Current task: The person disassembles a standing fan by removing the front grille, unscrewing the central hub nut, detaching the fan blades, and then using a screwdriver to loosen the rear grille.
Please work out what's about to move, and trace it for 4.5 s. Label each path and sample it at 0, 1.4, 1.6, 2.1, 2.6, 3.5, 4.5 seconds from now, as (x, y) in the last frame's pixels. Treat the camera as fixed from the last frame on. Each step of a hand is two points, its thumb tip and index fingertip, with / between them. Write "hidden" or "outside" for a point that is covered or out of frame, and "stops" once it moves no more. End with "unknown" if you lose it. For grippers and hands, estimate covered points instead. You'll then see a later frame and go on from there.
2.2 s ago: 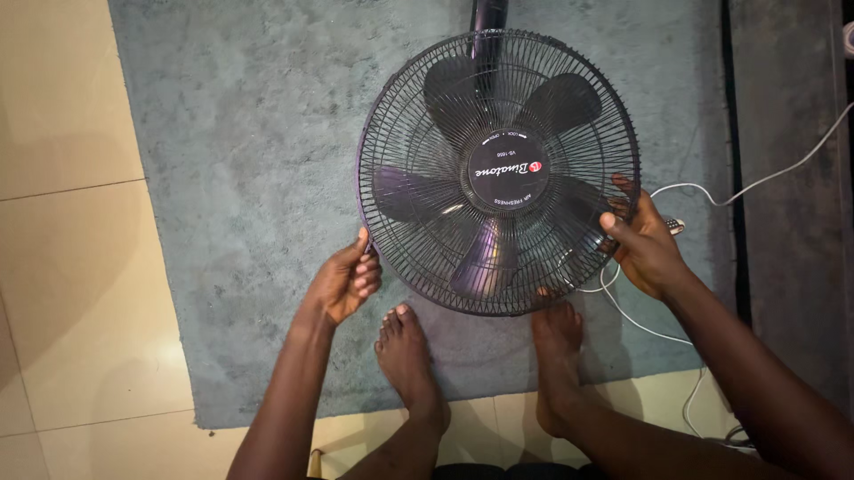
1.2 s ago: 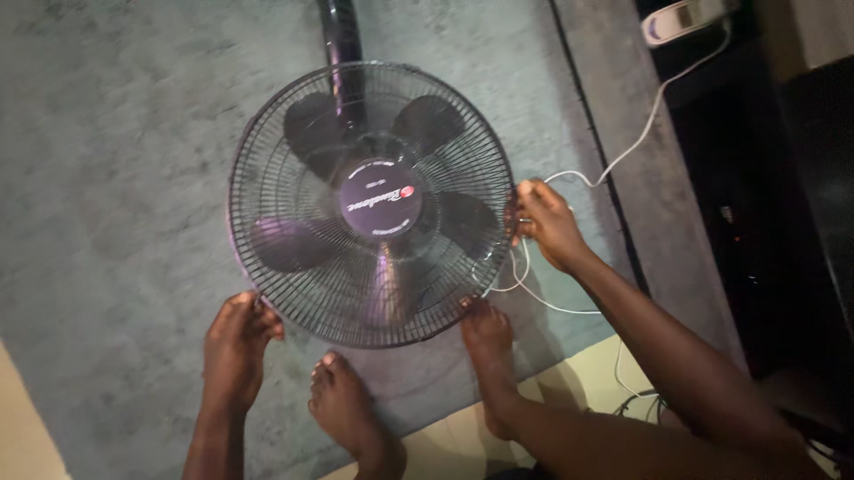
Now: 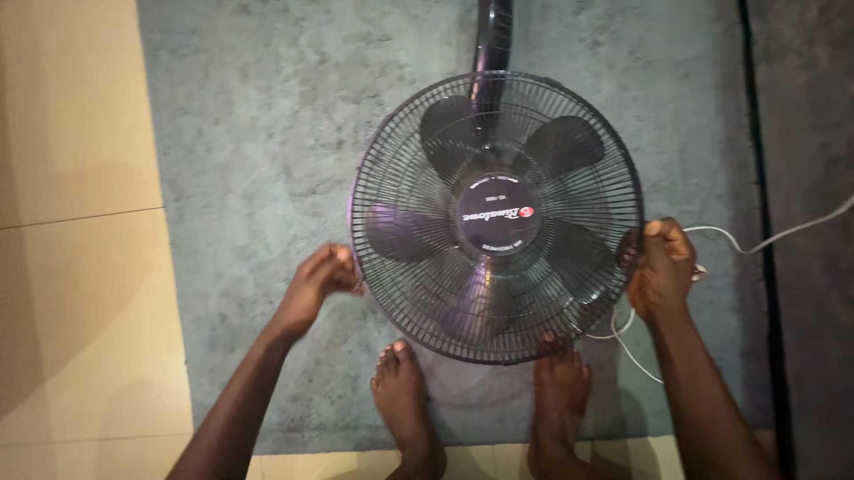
black wire front fan grille with logo badge: (498, 213) (493, 233) (495, 232) (485, 235) (472, 233) (479, 228) (467, 231)
left hand: (339, 255)/(351, 261) (386, 113)/(375, 152) (391, 110)/(387, 139) (353, 120)/(351, 143) (354, 120)/(362, 144) (360, 118)/(361, 143) (352, 120)/(360, 139)
right hand: (653, 221)/(646, 237) (643, 242)/(634, 261) (635, 245)/(639, 263) (627, 227)/(617, 234) (536, 89)/(536, 113) (504, 77)/(512, 103) (529, 73)/(536, 81)

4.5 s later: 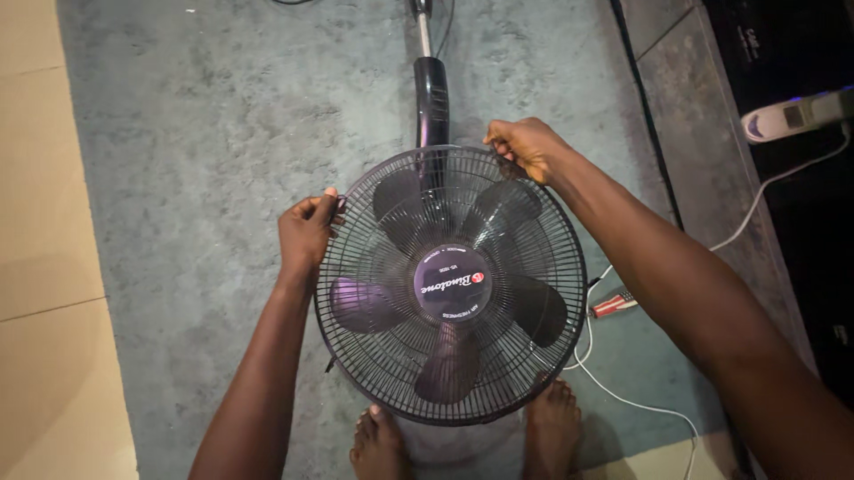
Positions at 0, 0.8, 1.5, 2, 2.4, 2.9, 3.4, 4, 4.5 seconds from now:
black wire front fan grille with logo badge: (451, 281) (448, 291) (456, 273) (463, 257) (447, 255) (443, 255) (461, 232) (443, 219) (413, 210)
left hand: (333, 191)/(340, 207) (333, 194)/(342, 211) (316, 299)/(322, 292) (338, 329)/(335, 334) (328, 331)/(333, 331) (325, 342)/(333, 334) (325, 347)/(312, 288) (326, 297)/(300, 264) (308, 299)/(291, 266)
right hand: (488, 136)/(496, 143) (497, 148)/(508, 147) (582, 243)/(577, 231) (584, 260)/(586, 272) (587, 264)/(586, 266) (584, 257)/(582, 258) (600, 239)/(595, 235) (601, 212)/(595, 198) (573, 218)/(592, 152)

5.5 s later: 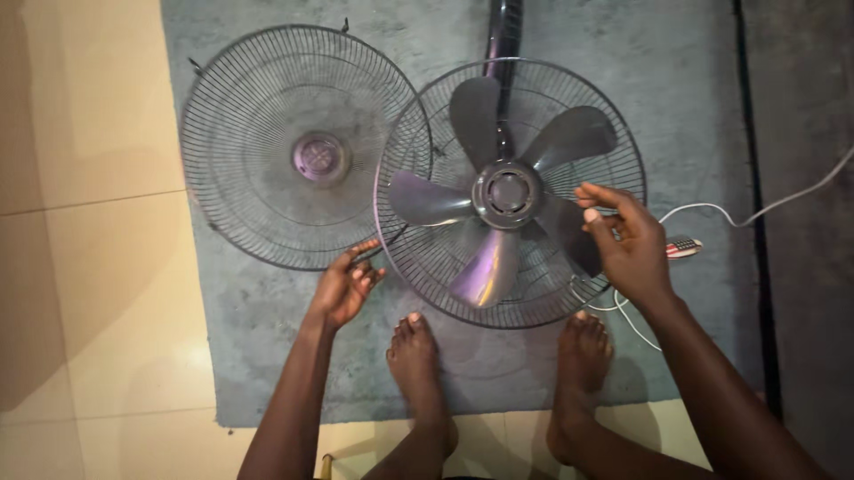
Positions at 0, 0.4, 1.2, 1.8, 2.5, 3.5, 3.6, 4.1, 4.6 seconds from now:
black wire front fan grille with logo badge: (315, 153) (319, 155) (270, 128) (276, 134) stops
round black hub nut: (507, 192) (507, 192) (507, 192) (507, 192) (489, 178) (491, 188) (491, 185) (493, 190) (486, 181)
left hand: (355, 250)/(377, 244) (345, 241)/(367, 239) (294, 205)/(321, 203) (366, 229)/(344, 207) (508, 224)/(461, 159) (506, 232)/(469, 161) (506, 233)/(467, 162) stops
right hand: (588, 213)/(585, 185) (582, 216)/(576, 195) (580, 220)/(571, 204) (567, 219)/(564, 202) (485, 204)/(504, 171) (485, 210)/(509, 186) (490, 213)/(508, 186) (527, 212)/(485, 185) (514, 200)/(502, 167)

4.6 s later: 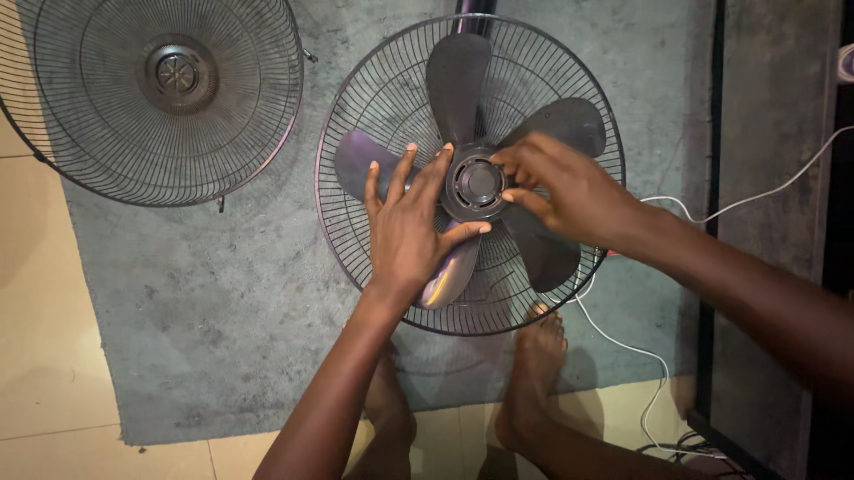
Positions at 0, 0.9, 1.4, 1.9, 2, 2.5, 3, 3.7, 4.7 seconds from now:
right hand: (505, 202)/(494, 162) (508, 198)/(500, 167) (509, 194)/(502, 165) (511, 197)/(502, 164) (511, 197)/(502, 164) (510, 199)/(501, 166) (506, 205)/(499, 165) (481, 207)/(498, 166) (475, 198)/(501, 171)

